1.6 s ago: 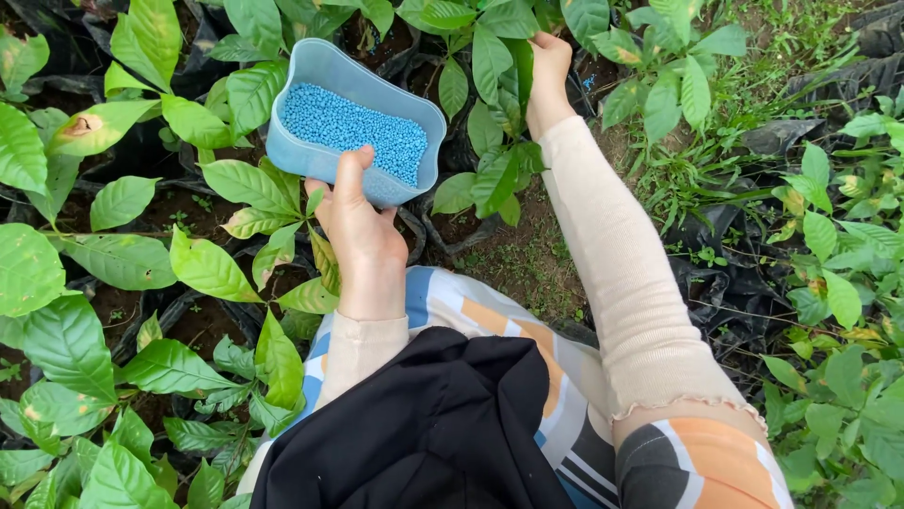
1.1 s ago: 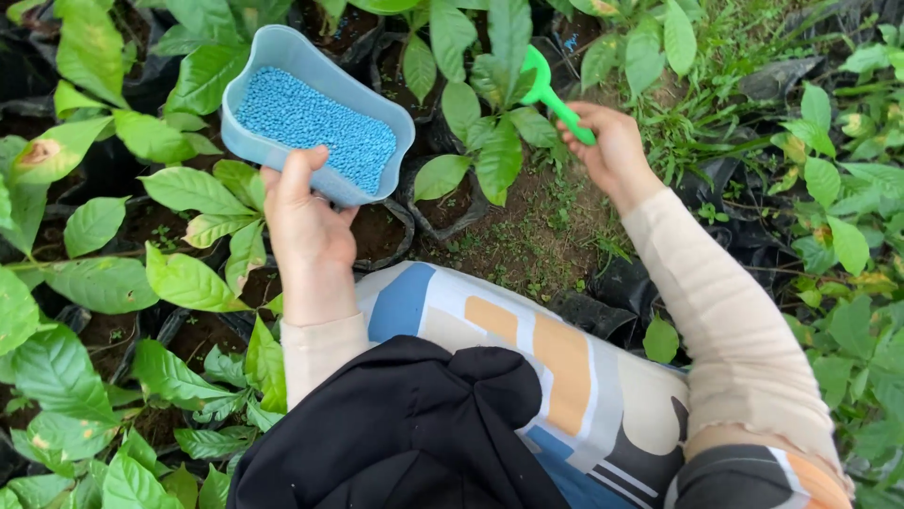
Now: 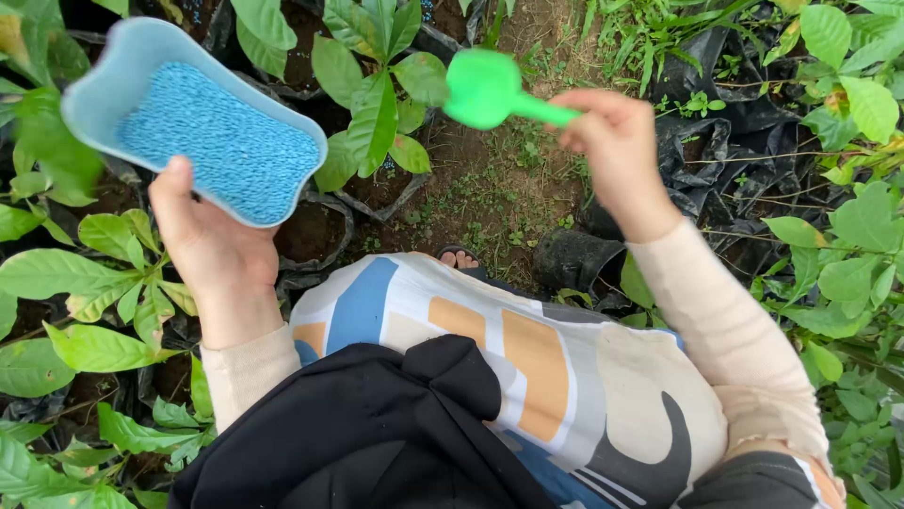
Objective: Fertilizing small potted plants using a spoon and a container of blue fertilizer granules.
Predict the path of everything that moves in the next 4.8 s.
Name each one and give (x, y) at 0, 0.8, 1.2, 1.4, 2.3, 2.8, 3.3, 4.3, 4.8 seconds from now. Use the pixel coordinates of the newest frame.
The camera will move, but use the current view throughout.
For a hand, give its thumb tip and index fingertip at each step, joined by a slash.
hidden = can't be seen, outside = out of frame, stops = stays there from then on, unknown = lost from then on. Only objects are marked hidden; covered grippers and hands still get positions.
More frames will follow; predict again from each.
translucent blue container of fertilizer granules: (195, 124) (297, 124) (235, 115) (220, 112) (173, 122) (34, 216) outside outside outside
green plastic scoop: (506, 98) (396, 141) (510, 62) (494, 72) (485, 66) (394, 184) (268, 184) (237, 164) (169, 133)
left hand: (189, 169)/(206, 126) (306, 161)/(257, 117) (225, 158)/(205, 121) (205, 157)/(204, 112) (143, 194)/(141, 123) (3, 271)/(31, 224) outside outside outside
right hand: (568, 123)/(551, 103) (476, 143)/(458, 130) (575, 77)/(561, 67) (541, 85)/(532, 75) (538, 82)/(526, 70) (455, 167)/(437, 156) (328, 170)/(312, 161) (286, 153)/(275, 142) (236, 125)/(234, 106)

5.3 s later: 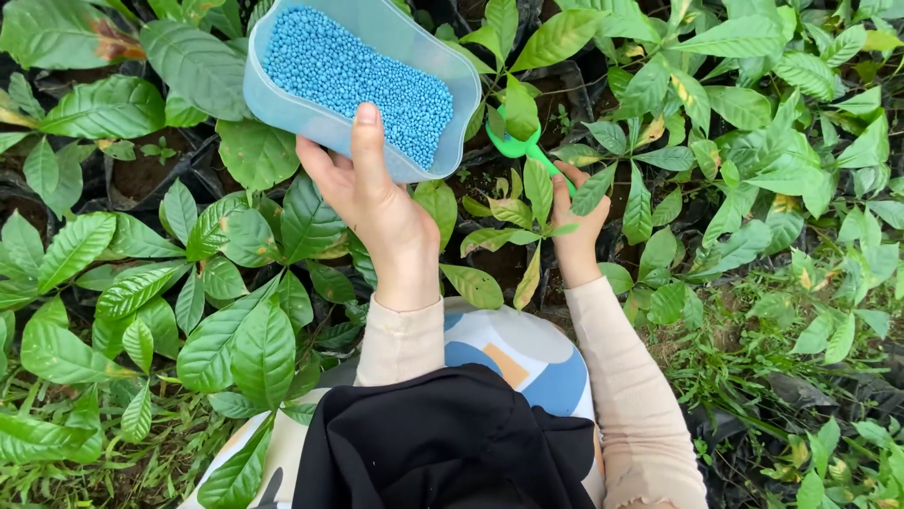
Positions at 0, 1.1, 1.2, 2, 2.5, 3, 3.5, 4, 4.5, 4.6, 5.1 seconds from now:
translucent blue container of fertilizer granules: (362, 88) (333, 73) (333, 70) (344, 68) (348, 81) (399, 82) (400, 80) (362, 80) (368, 91) (367, 91) (366, 83)
green plastic scoop: (527, 144) (542, 30) (543, 27) (563, 34) (569, 55) (598, 28) (479, 111) outside outside stops
left hand: (363, 115)/(319, 92) (342, 117)/(291, 88) (339, 117)/(289, 88) (352, 114)/(296, 84) (349, 121)/(305, 87) (399, 132)/(343, 87) (426, 134)/(355, 71) (387, 129)/(313, 89) (394, 146)/(324, 103) (392, 145)/(321, 102) (389, 140)/(322, 96)
right hand: (556, 176)/(558, 164) (558, 77)/(554, 71) (559, 74)/(562, 64) (579, 76)/(578, 72) (584, 78)/(580, 75) (642, 116)/(648, 76) (554, 147)/(543, 123) (607, 56)/(593, 26) outside stops

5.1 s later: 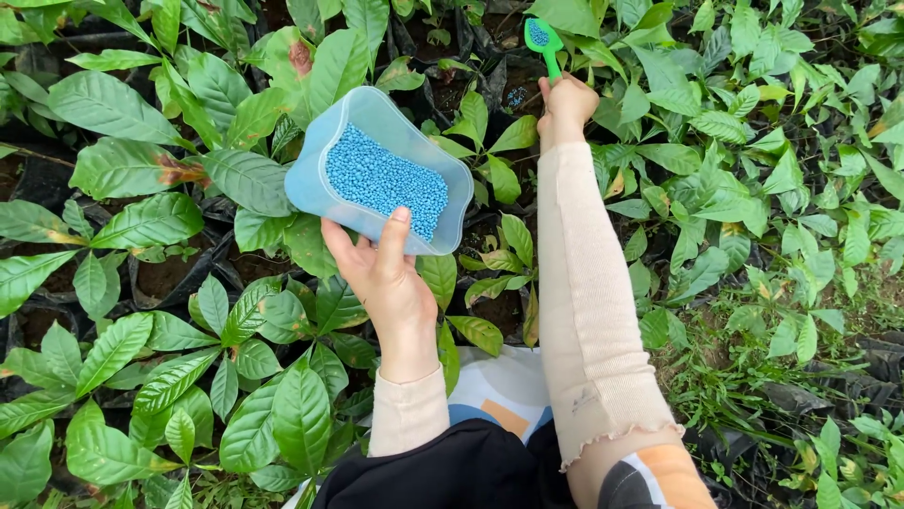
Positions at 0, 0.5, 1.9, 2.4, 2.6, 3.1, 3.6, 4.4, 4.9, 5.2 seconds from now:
translucent blue container of fertilizer granules: (380, 173) (369, 178) (410, 82) (411, 81) (396, 83) (354, 89) (291, 109) (261, 107) (304, 84) (351, 86)
green plastic scoop: (547, 47) (490, 50) outside outside outside outside (500, 11) (429, 20) (510, 13) (430, 116)
left hand: (404, 215)/(342, 186) (389, 215)/(329, 189) (436, 98)/(368, 94) (433, 100)/(370, 93) (417, 102)/(352, 98) (375, 106)/(313, 106) (302, 120)/(250, 132) (270, 122)/(233, 130) (304, 122)/(252, 103) (360, 120)/(305, 83)
right hand: (559, 76)/(561, 69) (513, 77)/(516, 69) (532, 9)/outside (540, 5)/(534, 3) (525, 1)/outside outside (523, 44)/(520, 34) (465, 60)/(460, 37) (577, 71)/(566, 46) (512, 123)/(500, 97)

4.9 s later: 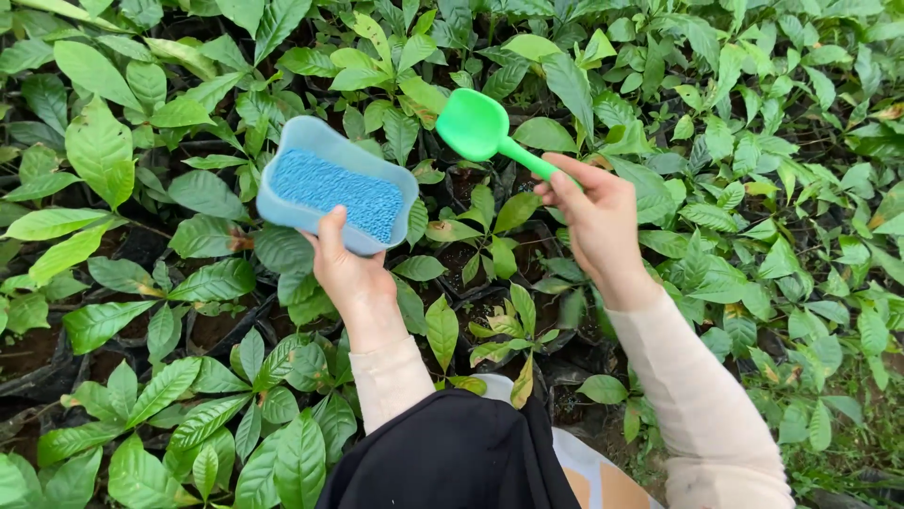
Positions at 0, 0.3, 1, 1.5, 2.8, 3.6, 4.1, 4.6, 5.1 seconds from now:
translucent blue container of fertilizer granules: (338, 187) (371, 189) (308, 198) (303, 198) (380, 270) (337, 265) (273, 272) (222, 287) (221, 284)
green plastic scoop: (494, 139) (426, 211) (459, 189) (441, 200) (484, 276) (469, 269) (456, 264) (417, 222) (402, 224)
left hand: (333, 213)/(299, 199) (374, 213)/(339, 185) (310, 210)/(273, 213) (303, 213)/(269, 213) (370, 295)/(354, 276) (330, 290)/(307, 279) (270, 300)/(258, 285) (223, 318)/(207, 307) (222, 317)/(207, 303)
right hand: (548, 179)/(540, 161) (491, 218)/(480, 199) (506, 196)/(498, 188) (474, 205)/(472, 198) (541, 277)/(528, 268) (511, 270)/(505, 259) (511, 268)/(500, 260) (461, 231)/(452, 222) (440, 222)/(433, 213)

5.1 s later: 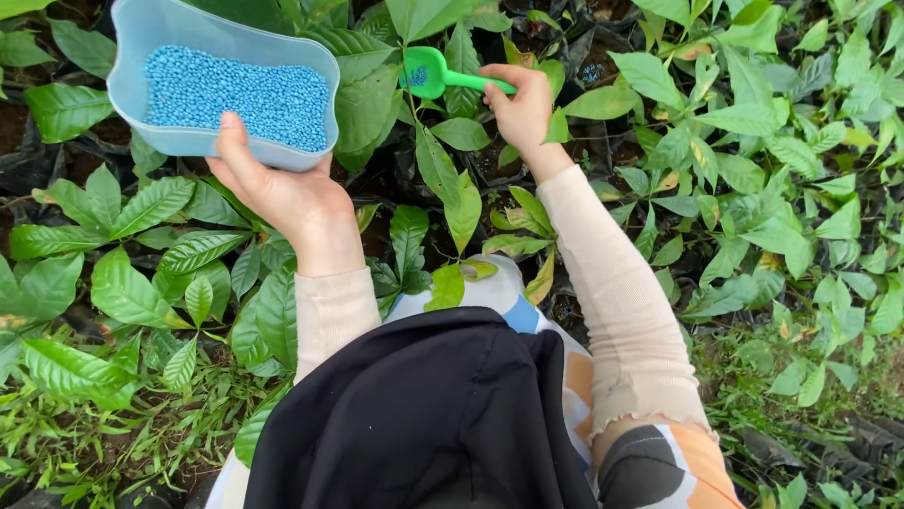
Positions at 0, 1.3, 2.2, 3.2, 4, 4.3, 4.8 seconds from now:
translucent blue container of fertilizer granules: (223, 88) (256, 99) (451, 134) (643, 307) outside outside outside
green plastic scoop: (442, 76) outside outside (750, 334) (518, 229) (476, 200) (456, 194)
left hand: (224, 128)/(205, 110) (250, 134)/(225, 118) (470, 182)/(399, 152) (706, 386)/(569, 299) outside outside outside
right hand: (487, 85)/(482, 71) outside outside (853, 379)/(826, 338) (575, 231)/(558, 215) (520, 192)/(504, 182) (498, 164)/(481, 168)

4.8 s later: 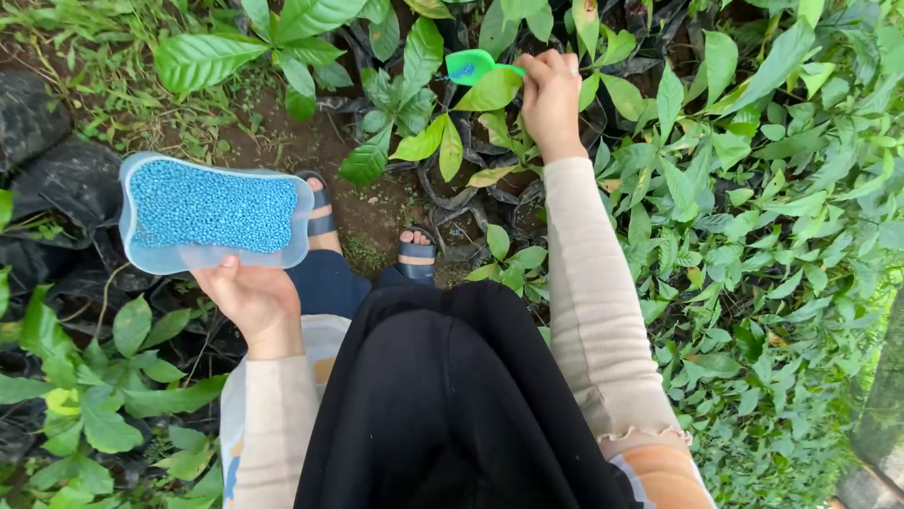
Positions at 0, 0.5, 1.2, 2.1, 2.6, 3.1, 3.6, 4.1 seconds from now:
translucent blue container of fertilizer granules: (216, 213) (243, 214) (309, 208) (233, 232) (244, 228) (243, 224) (223, 224) (220, 224)
green plastic scoop: (483, 68) (495, 70) (358, 212) (424, 193) (432, 183) (410, 172) (378, 126) (382, 122)
left hand: (232, 259)/(184, 212) (254, 261)/(212, 211) (334, 245)/(272, 209) (262, 272)/(207, 245) (267, 273)/(215, 241) (265, 268)/(211, 233) (244, 267)/(198, 236) (244, 268)/(197, 235)
right hand: (529, 78)/(517, 67) (540, 84)/(532, 72) (418, 227)/(398, 207) (449, 216)/(448, 206) (452, 206)/(453, 195) (430, 194)/(428, 183) (403, 162)/(402, 148) (402, 159)/(407, 148)

